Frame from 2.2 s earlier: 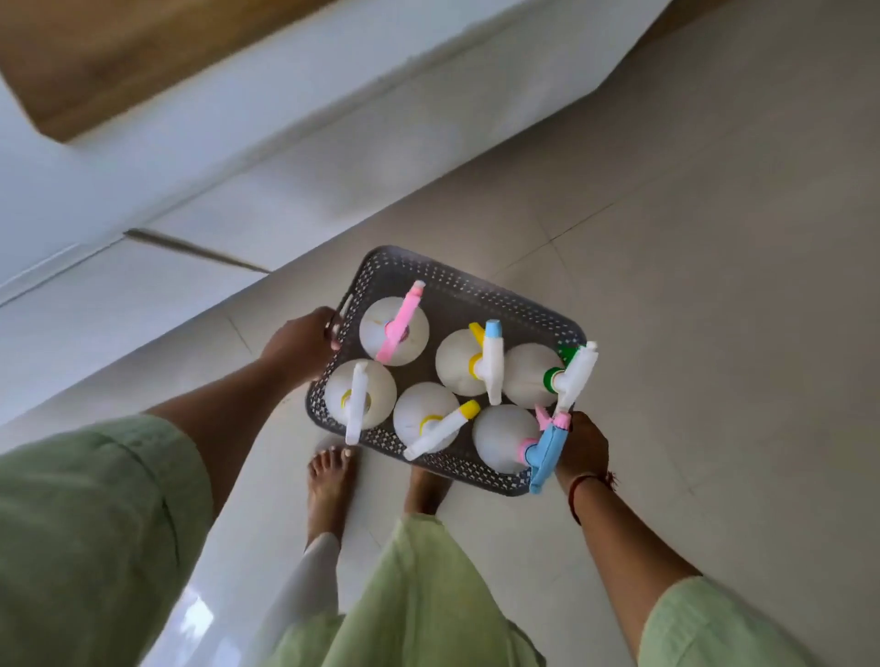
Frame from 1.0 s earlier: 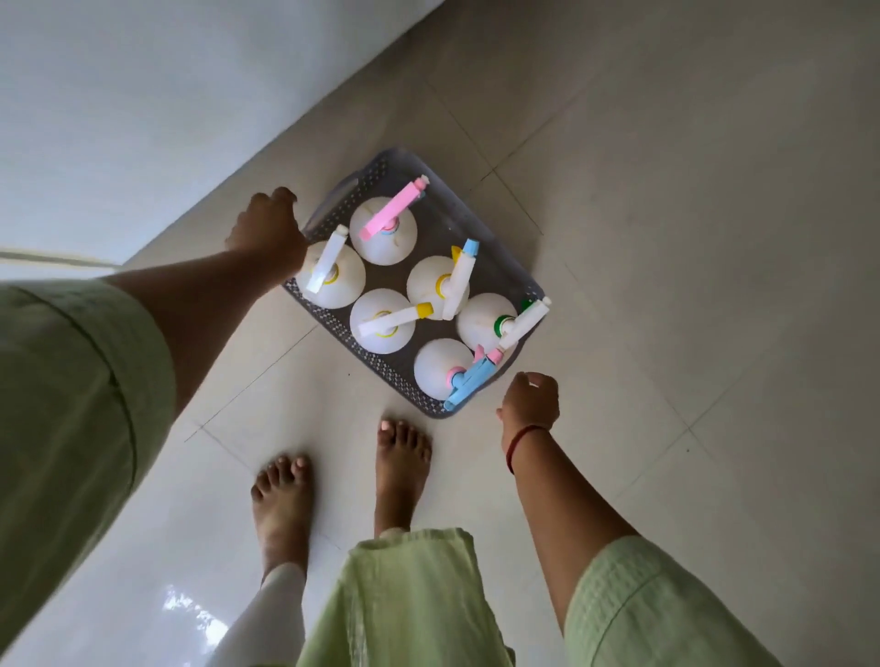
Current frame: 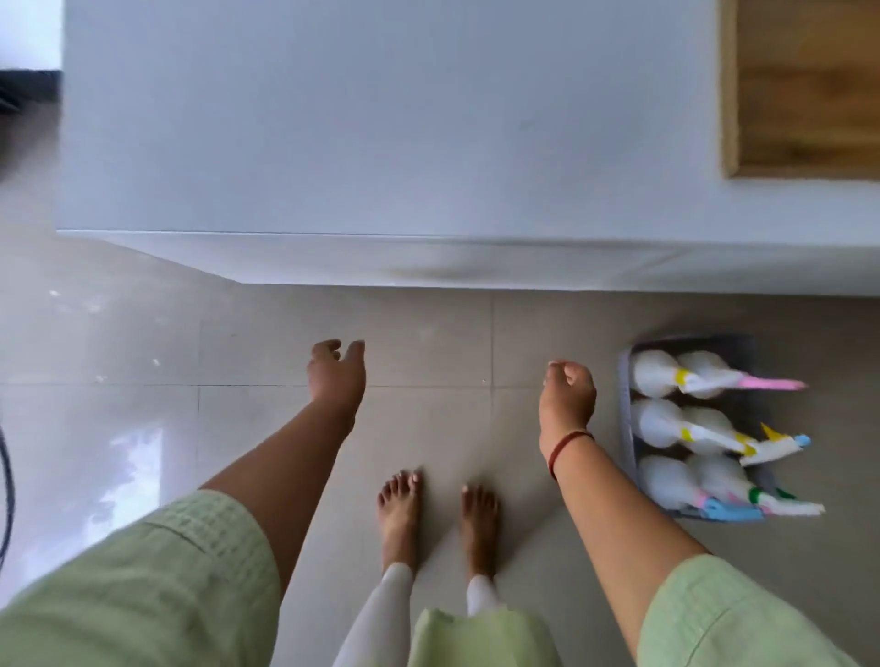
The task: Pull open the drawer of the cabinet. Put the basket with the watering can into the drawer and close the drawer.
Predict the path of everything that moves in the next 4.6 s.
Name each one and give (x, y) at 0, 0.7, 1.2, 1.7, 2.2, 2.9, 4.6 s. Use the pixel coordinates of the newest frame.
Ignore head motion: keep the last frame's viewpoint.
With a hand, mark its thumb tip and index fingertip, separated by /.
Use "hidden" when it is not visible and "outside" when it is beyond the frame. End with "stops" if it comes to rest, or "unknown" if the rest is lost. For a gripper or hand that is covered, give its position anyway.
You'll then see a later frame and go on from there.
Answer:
white cabinet drawer: (399, 261) (404, 244) (434, 290) (399, 412) (400, 479) (434, 489) (434, 489)
left hand: (357, 341)/(342, 347) (303, 264)/(349, 269) (291, 295)/(347, 302) (371, 439)/(363, 419) (175, 478)/(190, 490) (585, 321)/(561, 251) (668, 352)/(659, 345)
right hand: (553, 367)/(551, 365) (541, 280)/(508, 273) (539, 319)/(507, 314) (689, 453)/(621, 423) (642, 484)/(649, 468) (761, 563)/(729, 542) (731, 529)/(719, 523)

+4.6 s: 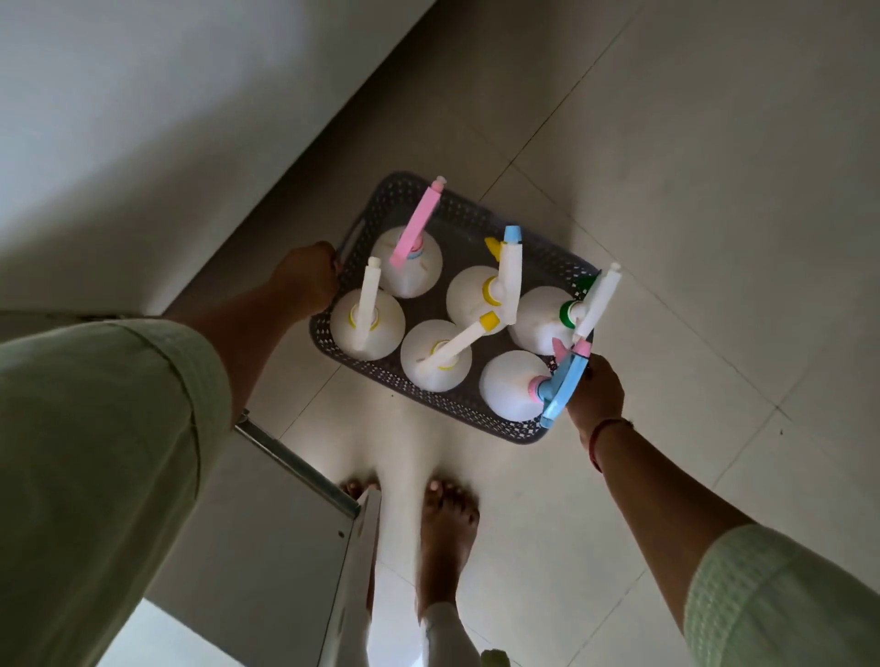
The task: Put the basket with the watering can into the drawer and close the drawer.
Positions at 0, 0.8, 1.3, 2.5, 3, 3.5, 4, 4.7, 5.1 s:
grey basket of spray bottles: (454, 309) hidden hidden outside outside outside outside stops
white cabinet drawer: (337, 619) (337, 619) (337, 619) (337, 619) (337, 619) (337, 619) (337, 619) (373, 546) (285, 495)
left hand: (331, 267)/(325, 265) outside unknown
right hand: (575, 362)/(568, 361) outside unknown

